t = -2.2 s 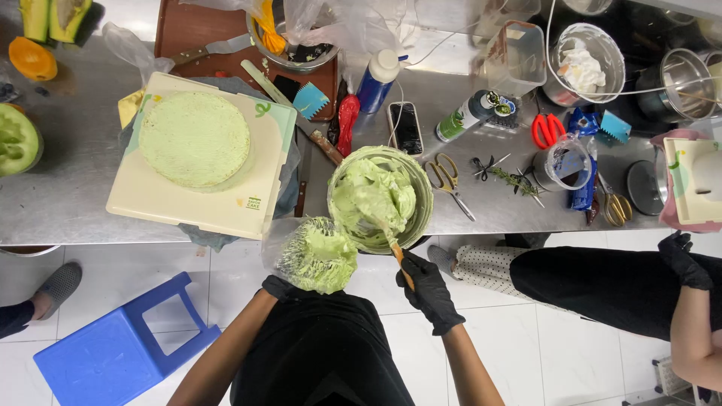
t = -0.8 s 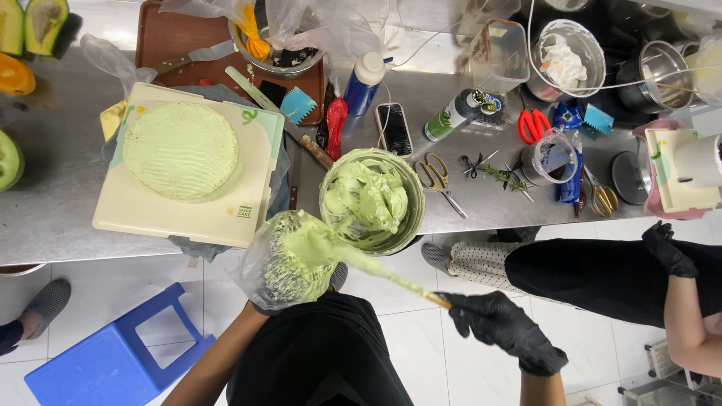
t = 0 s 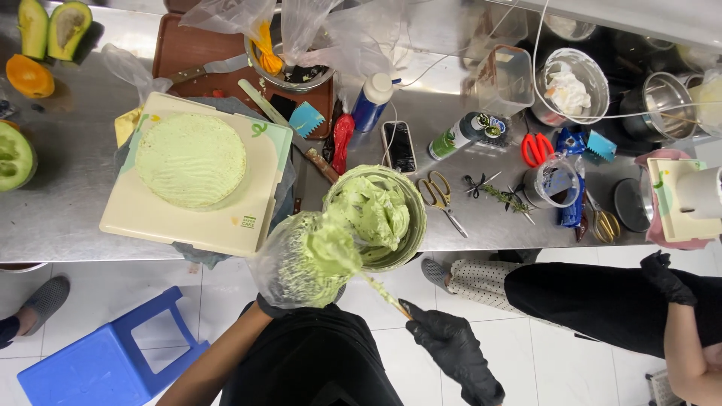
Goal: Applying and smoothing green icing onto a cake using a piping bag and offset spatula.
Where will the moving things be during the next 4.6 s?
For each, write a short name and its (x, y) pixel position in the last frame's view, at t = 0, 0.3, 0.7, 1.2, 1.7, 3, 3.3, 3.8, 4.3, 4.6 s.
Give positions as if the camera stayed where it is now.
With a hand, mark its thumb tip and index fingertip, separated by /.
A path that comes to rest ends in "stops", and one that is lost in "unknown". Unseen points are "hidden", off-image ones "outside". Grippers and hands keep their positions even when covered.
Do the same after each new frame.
spatula with orange handle: (371, 281) (419, 308) (386, 272) (391, 320) stops
piping bag of green icing: (302, 261) (310, 245) (301, 249) (317, 246) (324, 234) (276, 230) (275, 240) (291, 258) (328, 302) (358, 287)
left hand: (313, 260)/(318, 234) (331, 267)/(325, 229) (309, 273)/(303, 237) (284, 266)/(279, 235) (288, 226)/(294, 212) (243, 192)/(252, 199) (211, 193)/(226, 216) (247, 199)/(269, 220) (321, 278)/(343, 245) (323, 293)/(341, 257)
right hand: (411, 329)/(405, 306) (481, 352)/(476, 330) (403, 249)/(404, 233) (383, 206)/(375, 200) (363, 248)/(352, 208) (388, 250)/(378, 221) (377, 260)/(374, 234) (356, 278)/(351, 258) (348, 269)/(333, 265) (341, 257)/(328, 263)

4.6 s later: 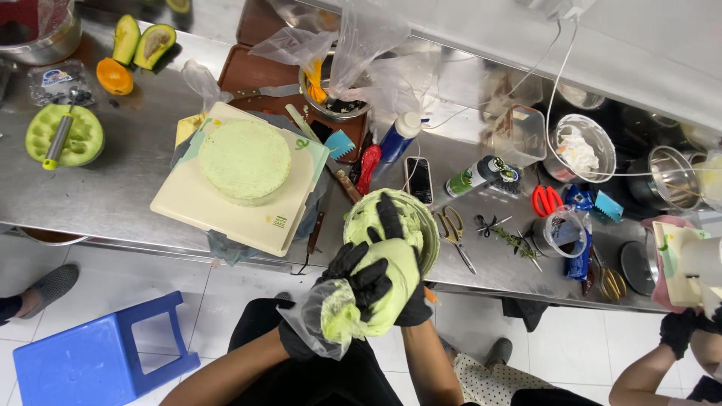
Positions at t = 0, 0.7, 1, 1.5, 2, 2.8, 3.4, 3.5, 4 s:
piping bag of green icing: (372, 290) (381, 284) (347, 286) (381, 204) (381, 136) (333, 105) stops
piping bag of yellow icing: (190, 125) (190, 125) (190, 125) (190, 125) (203, 132) outside (174, 83) (184, 94) (297, 221)
left hand: (346, 277)/(365, 250) (351, 277)/(372, 257) (359, 261)/(380, 234) (379, 203)/(391, 192) (232, 104)/(216, 105) outside (152, 46)/(165, 57) (155, 51)/(177, 63) (286, 222)/(297, 186)
right hand: (358, 264)/(346, 267) (351, 275)/(338, 269) (366, 279)/(352, 282) (411, 243)/(412, 223) (393, 131)/(414, 131) (338, 151)/(336, 140) (261, 164)/(270, 139) (265, 179)/(274, 156) (230, 214)/(248, 184)

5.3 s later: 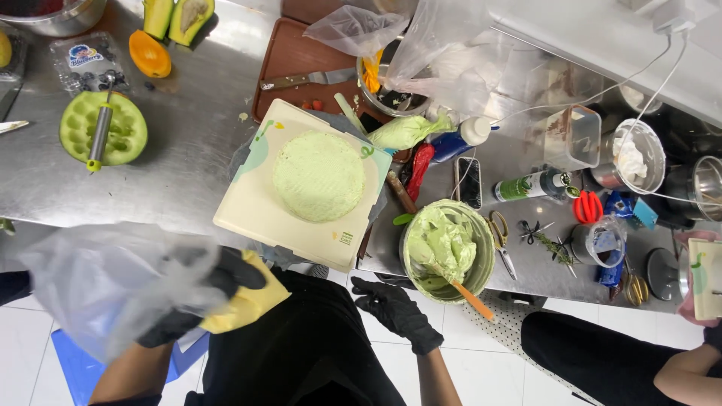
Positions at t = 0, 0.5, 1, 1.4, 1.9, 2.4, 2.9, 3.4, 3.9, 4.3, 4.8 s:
piping bag of yellow icing: (231, 298) (367, 294) (418, 239) (390, 225) (372, 224) (384, 223) (391, 229) (392, 229) (390, 222) (393, 220) (399, 221)
round green cake on square cream board: (316, 179) (316, 179) (311, 177) (309, 173) (309, 169) (311, 167) (315, 170) (312, 173) (308, 168) (313, 163) (317, 168)
left hand: (308, 275)/(315, 252) (354, 310)/(359, 249) (245, 225)/(272, 227) (201, 218)/(250, 212) (191, 211)/(242, 204) (181, 202)/(232, 192) (184, 201)/(233, 194) (187, 199)/(239, 192) (212, 208)/(262, 206) (182, 194)/(235, 186) (183, 192)/(236, 183)
right hand: (359, 306)/(352, 280) (399, 283)/(391, 269) (456, 227)/(441, 222) (432, 212)/(417, 214) (417, 211)/(406, 205) (428, 213)/(416, 209) (433, 218)/(423, 221) (433, 218)/(426, 220) (425, 211)/(416, 212) (432, 206)/(423, 207) (436, 208)/(430, 212)

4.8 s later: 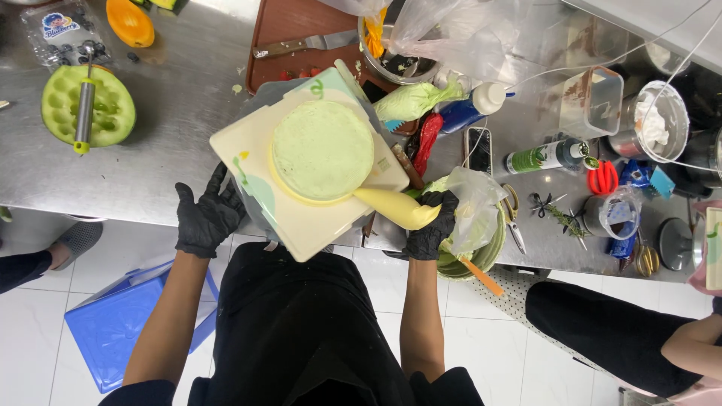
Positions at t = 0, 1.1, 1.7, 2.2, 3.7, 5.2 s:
piping bag of yellow icing: (408, 210) (455, 211) (391, 211) (398, 206) (400, 205) (403, 38)
left hand: (181, 182)/(236, 170) (190, 182)/(246, 177) (296, 221)/(313, 211) (197, 189)/(246, 181) (190, 183)/(241, 177) (207, 197)/(253, 196)
right hand: (447, 194)/(440, 198) (503, 212)/(481, 186) (433, 191)/(419, 199) (440, 187)/(439, 183) (442, 178)/(439, 183) (427, 61)/(416, 68)

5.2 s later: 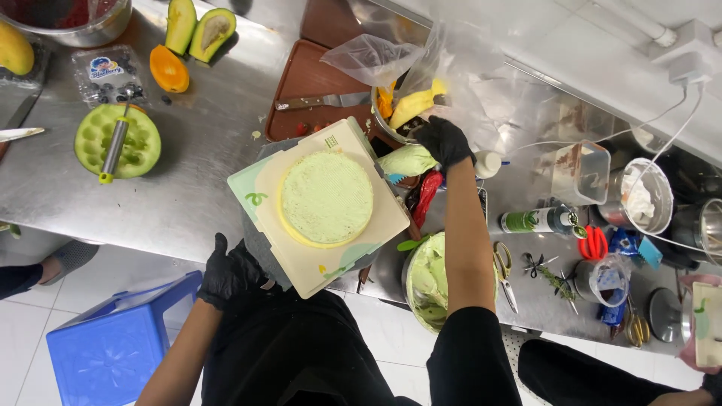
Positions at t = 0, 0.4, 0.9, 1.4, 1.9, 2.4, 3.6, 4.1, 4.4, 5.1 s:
piping bag of green icing: (408, 160) (410, 163) (502, 206) (461, 295) (444, 304) (420, 307) (422, 278) (424, 276) (424, 272) (430, 268)
left hand: (221, 234)/(264, 234) (240, 242)/(254, 273) (227, 232)/(266, 237) (299, 279)/(314, 286) (400, 359)/(415, 315) (389, 326)/(396, 319) (234, 243)/(258, 236) (209, 234)/(254, 223) (222, 233)/(275, 236) (199, 221)/(247, 211)
right hand: (436, 120)/(426, 125) (430, 149)/(422, 149) (558, 214)/(549, 196) (518, 289)/(506, 279) (515, 302)/(495, 305) (471, 293)/(456, 267) (471, 259)/(455, 259) (472, 258)/(461, 256) (472, 254)/(465, 250) (484, 254)/(474, 247)

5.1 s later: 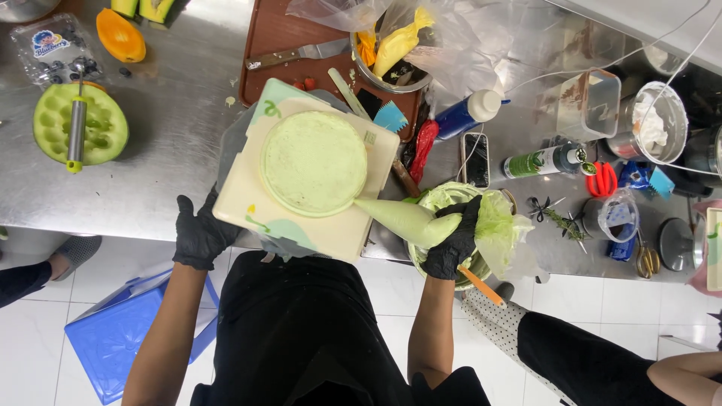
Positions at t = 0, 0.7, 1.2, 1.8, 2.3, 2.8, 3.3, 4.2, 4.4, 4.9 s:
piping bag of green icing: (420, 224) (489, 225) (404, 241) (406, 238) (412, 233) (414, 232) (415, 233) (462, 246) (452, 230) (411, 238)
left hand: (177, 196)/(228, 182) (195, 189)/(240, 180) (275, 220)/(300, 219) (207, 199)/(252, 194) (207, 200)/(258, 199) (196, 199)/(247, 198) (194, 198)/(248, 193) (231, 201)/(251, 190) (257, 213)/(280, 212) (271, 220)/(301, 220)
right hand: (479, 206)/(469, 201) (539, 236)/(512, 203) (454, 217)/(433, 217) (459, 214)/(448, 211) (466, 208)/(457, 205) (467, 205)/(457, 204) (465, 205)/(457, 203) (459, 220)/(481, 200) (473, 222)/(467, 199) (456, 213)/(444, 206)

